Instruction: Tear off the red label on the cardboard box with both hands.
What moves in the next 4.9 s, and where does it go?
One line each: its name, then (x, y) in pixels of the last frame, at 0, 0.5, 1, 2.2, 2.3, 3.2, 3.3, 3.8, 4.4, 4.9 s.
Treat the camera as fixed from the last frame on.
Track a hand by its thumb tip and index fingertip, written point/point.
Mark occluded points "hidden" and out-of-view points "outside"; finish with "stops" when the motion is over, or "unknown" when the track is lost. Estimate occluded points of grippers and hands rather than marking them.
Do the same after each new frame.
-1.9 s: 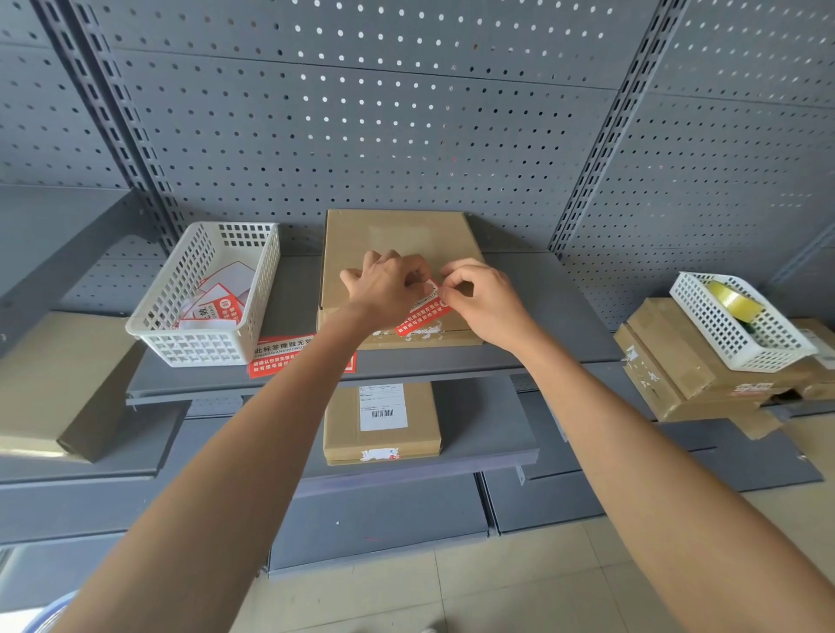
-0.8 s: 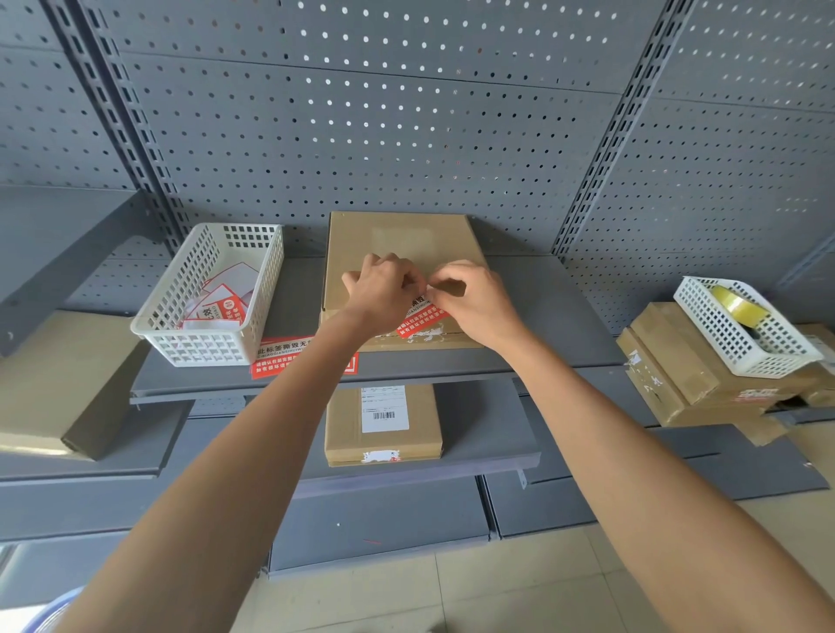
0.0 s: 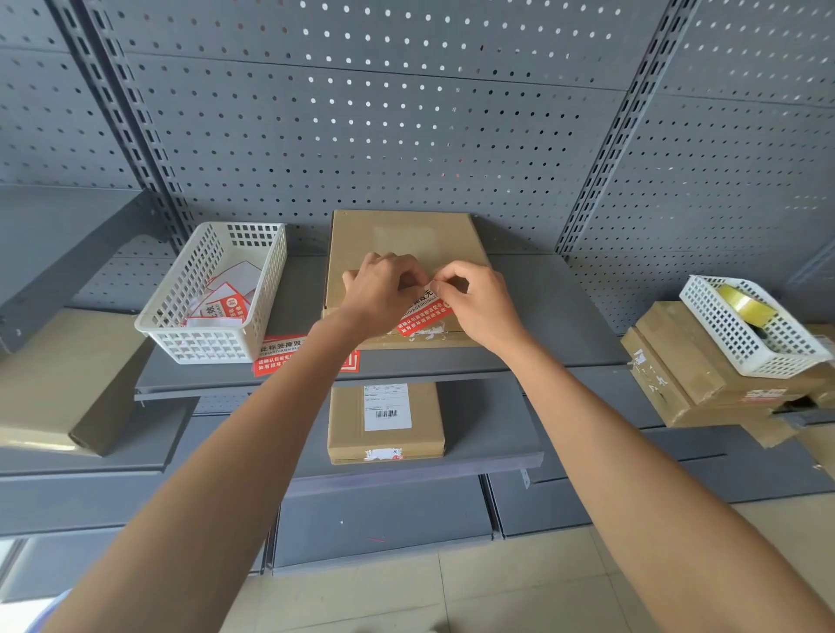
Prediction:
left hand: (420, 280)/(423, 285) (416, 285)/(415, 293) (411, 281)/(416, 295) (402, 307)/(404, 297) (400, 304)/(406, 300) (397, 297)/(406, 301) (396, 298)/(403, 300) (393, 316)/(404, 294) (391, 312)/(388, 305) (388, 305)/(390, 307)
right hand: (435, 282)/(434, 289) (439, 282)/(436, 289) (434, 288)/(437, 285) (430, 294)/(428, 296) (430, 294)/(428, 296) (420, 299)/(416, 285) (417, 302)/(412, 296) stops

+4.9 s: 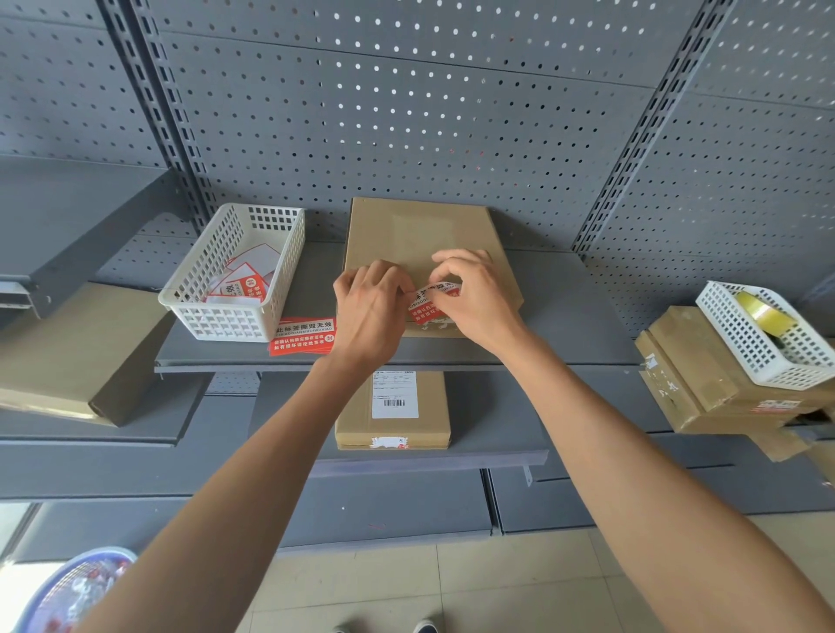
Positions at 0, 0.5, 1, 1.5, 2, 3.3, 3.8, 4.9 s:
red and white label: (427, 304) (425, 307) (424, 308) (428, 308) (432, 302) (439, 298) (448, 294) (448, 299)
left hand: (404, 292)/(406, 295) (403, 293)/(405, 297) (409, 306)/(403, 288) (413, 302)/(406, 297) (409, 298)/(407, 297) (413, 296)/(407, 293) (460, 287)/(453, 279) (460, 287)/(454, 285)
right hand: (432, 292)/(431, 290) (424, 297)/(420, 292) (426, 296)/(421, 299) (425, 298)/(421, 299) (426, 300)/(422, 293) (467, 294)/(470, 295) (466, 295)/(471, 295) (473, 303)/(476, 306)

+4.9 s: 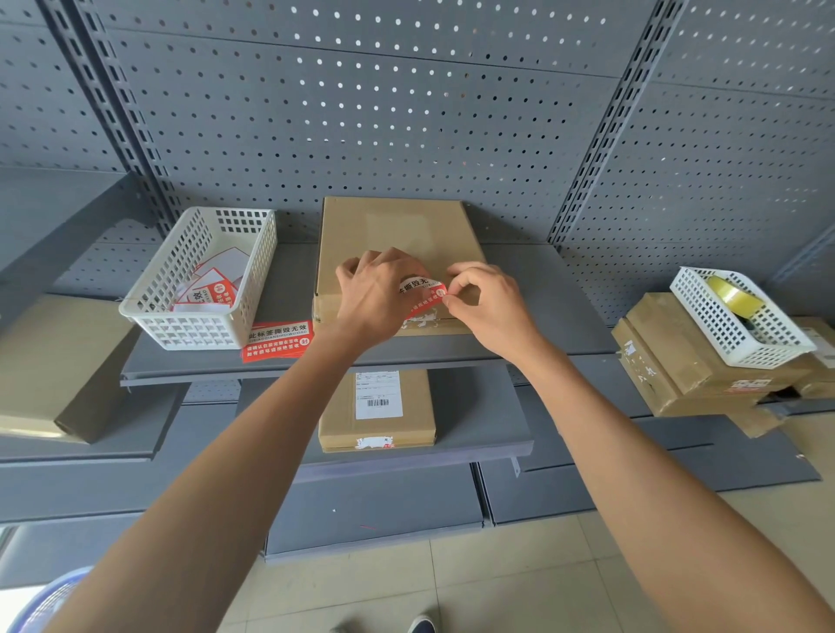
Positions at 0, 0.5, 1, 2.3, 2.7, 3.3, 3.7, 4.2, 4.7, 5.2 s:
left hand: (434, 284)/(428, 282) (428, 284)/(427, 283) (418, 281)/(424, 275) (409, 292)/(405, 291) (411, 293)/(407, 291) (410, 289)/(401, 281) (411, 295)/(402, 267) (424, 293)/(417, 282) stops
right hand: (448, 299)/(450, 302) (436, 295)/(448, 271) (434, 296)/(436, 295) (439, 295)/(440, 291) (439, 293)/(438, 290) (437, 300)/(437, 299) (438, 302)/(435, 299) (438, 298)/(437, 296) (448, 285)/(452, 275) (429, 301)/(435, 302)

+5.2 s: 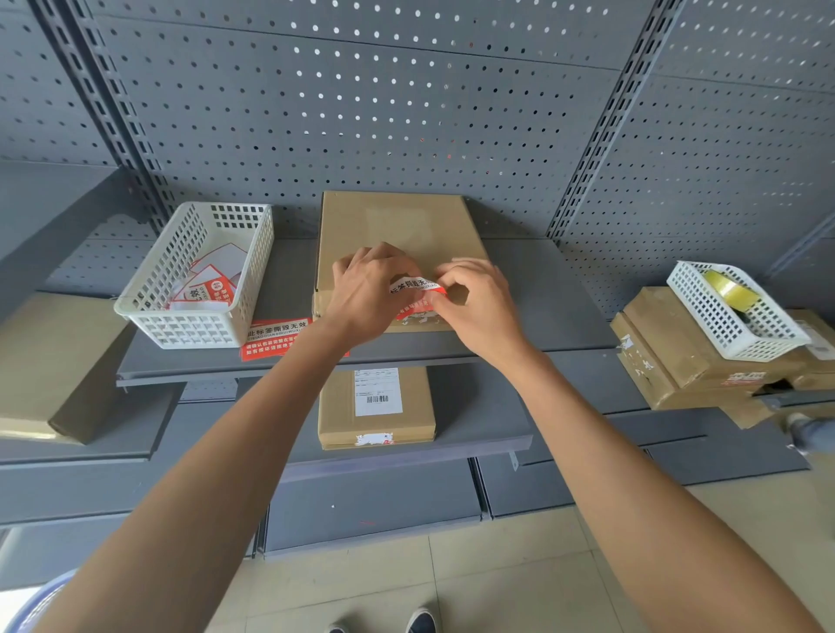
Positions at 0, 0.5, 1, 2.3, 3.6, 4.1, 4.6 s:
red and white label: (416, 295) (414, 295) (413, 295) (419, 298) (408, 302) (405, 304) (438, 284)
left hand: (423, 289)/(418, 277) (411, 293)/(414, 259) (406, 299)/(411, 284) (402, 295)/(401, 293) (393, 303)/(405, 288) (379, 246)/(403, 255) (414, 248)/(407, 274)
right hand: (431, 297)/(437, 298) (431, 300)/(441, 307) (432, 298)/(439, 304) (436, 295)/(442, 294) (417, 300)/(421, 304) (418, 302)/(423, 307) (448, 279)/(441, 270)

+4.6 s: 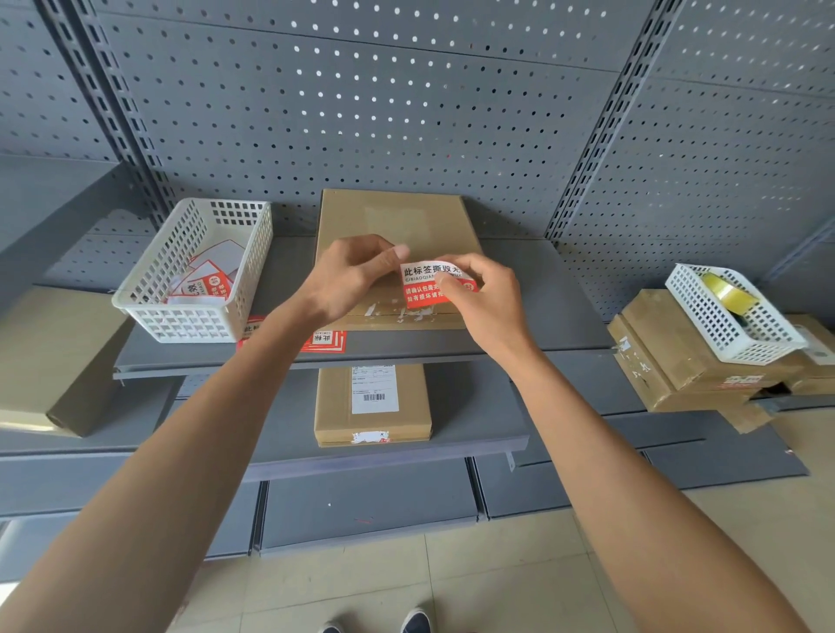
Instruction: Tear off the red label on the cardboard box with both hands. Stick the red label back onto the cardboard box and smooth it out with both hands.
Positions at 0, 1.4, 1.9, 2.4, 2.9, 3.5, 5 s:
red and white label: (433, 282) (426, 267) (417, 274) (420, 283) (412, 306) (409, 303) (424, 229)
large flat cardboard box: (399, 257) (399, 257) (399, 257) (399, 257) (399, 257) (399, 257) (415, 205)
left hand: (409, 246)/(402, 271) (396, 270)/(392, 283) (385, 273)/(379, 293) (386, 279)/(384, 293) (380, 304)/(380, 307) (378, 304)/(377, 310) (393, 213)/(389, 251)
right hand: (443, 277)/(437, 268) (454, 258)/(465, 244) (465, 262)/(456, 260) (458, 275)/(460, 278) (445, 304)/(443, 304) (439, 298)/(437, 300) (460, 220)/(461, 234)

